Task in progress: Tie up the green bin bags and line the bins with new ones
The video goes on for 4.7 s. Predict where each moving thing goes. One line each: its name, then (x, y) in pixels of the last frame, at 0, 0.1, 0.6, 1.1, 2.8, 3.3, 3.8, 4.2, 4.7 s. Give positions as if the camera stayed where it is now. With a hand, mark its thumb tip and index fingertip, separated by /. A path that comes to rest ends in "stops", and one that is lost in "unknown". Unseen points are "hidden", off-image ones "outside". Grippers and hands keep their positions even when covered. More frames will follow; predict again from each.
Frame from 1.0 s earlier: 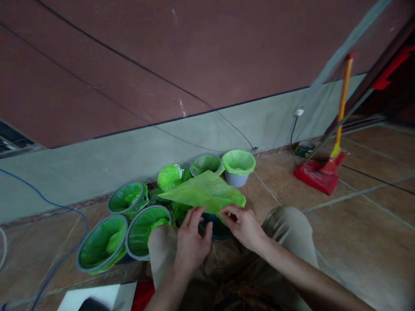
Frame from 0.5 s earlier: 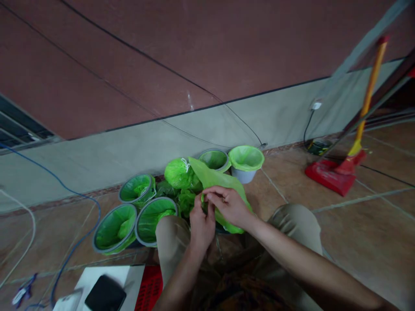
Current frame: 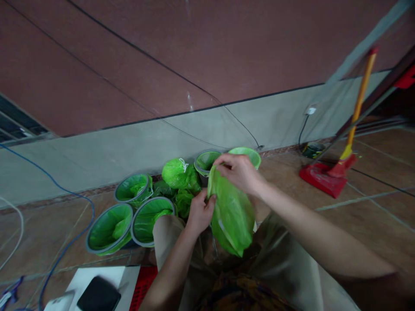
green plastic bin bag: (231, 212) (231, 208) (246, 194) (249, 197) (210, 212) (213, 228) (189, 238) (192, 241) (190, 234)
left hand: (215, 196)/(217, 195) (215, 201)/(217, 201) (208, 230)/(211, 220) (193, 212)/(195, 205) unknown
right hand: (219, 166)/(214, 168) (225, 156)/(222, 157) (282, 130)/(287, 129) unknown

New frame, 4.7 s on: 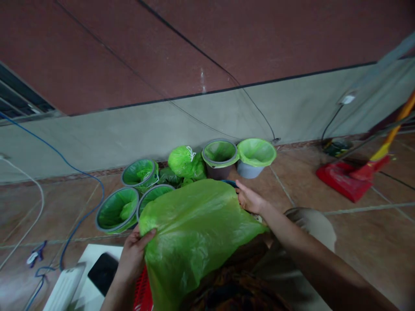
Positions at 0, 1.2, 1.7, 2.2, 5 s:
green plastic bin bag: (195, 229) (216, 207) (221, 208) (226, 209) (232, 206)
left hand: (159, 232)/(155, 216) (191, 190)/(191, 196) unknown
right hand: (233, 184)/(225, 194) (239, 189)/(240, 186) unknown

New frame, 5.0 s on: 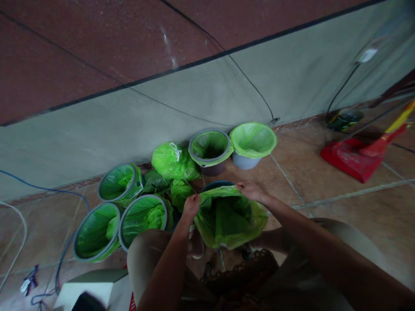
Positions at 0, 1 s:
right hand: (234, 186)/(237, 195) (237, 184)/(235, 186)

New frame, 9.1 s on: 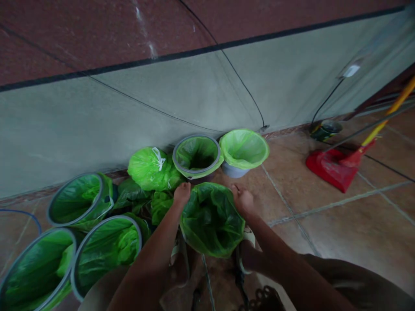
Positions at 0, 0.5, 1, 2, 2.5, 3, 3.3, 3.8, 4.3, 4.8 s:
left hand: (189, 184)/(190, 186) (193, 194)/(194, 191) (199, 191)/(195, 181) (190, 186)/(190, 185) (195, 192)/(194, 190) unknown
right hand: (234, 188)/(231, 189) (218, 189)/(218, 189) unknown

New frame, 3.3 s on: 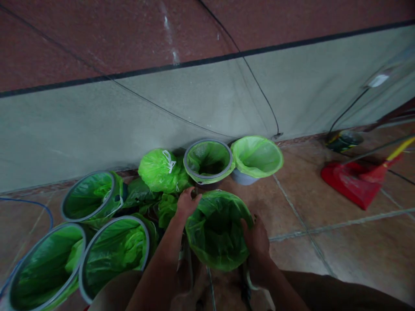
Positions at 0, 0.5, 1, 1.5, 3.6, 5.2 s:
left hand: (199, 195)/(195, 188) (201, 199)/(202, 197) (200, 209)/(202, 205) (202, 200)/(206, 201) (200, 208)/(198, 200) (201, 208)/(192, 194)
right hand: (245, 218)/(251, 213) (220, 194)/(218, 193) (221, 196)/(220, 191) (214, 193)/(211, 194) (229, 198)/(226, 198) (224, 171)/(225, 183)

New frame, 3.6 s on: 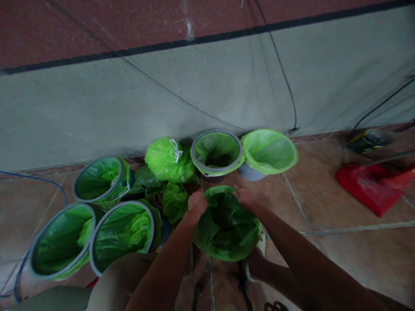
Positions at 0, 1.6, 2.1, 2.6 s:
grey bin rim ring: (217, 151) (217, 151) (216, 148) (228, 219)
left hand: (205, 199)/(203, 191) (206, 199)/(197, 185) (193, 189)/(190, 183) (194, 208)/(195, 204)
right hand: (235, 192)/(232, 191) (232, 164)/(232, 176) (229, 162)/(228, 171) (261, 226)/(268, 241)

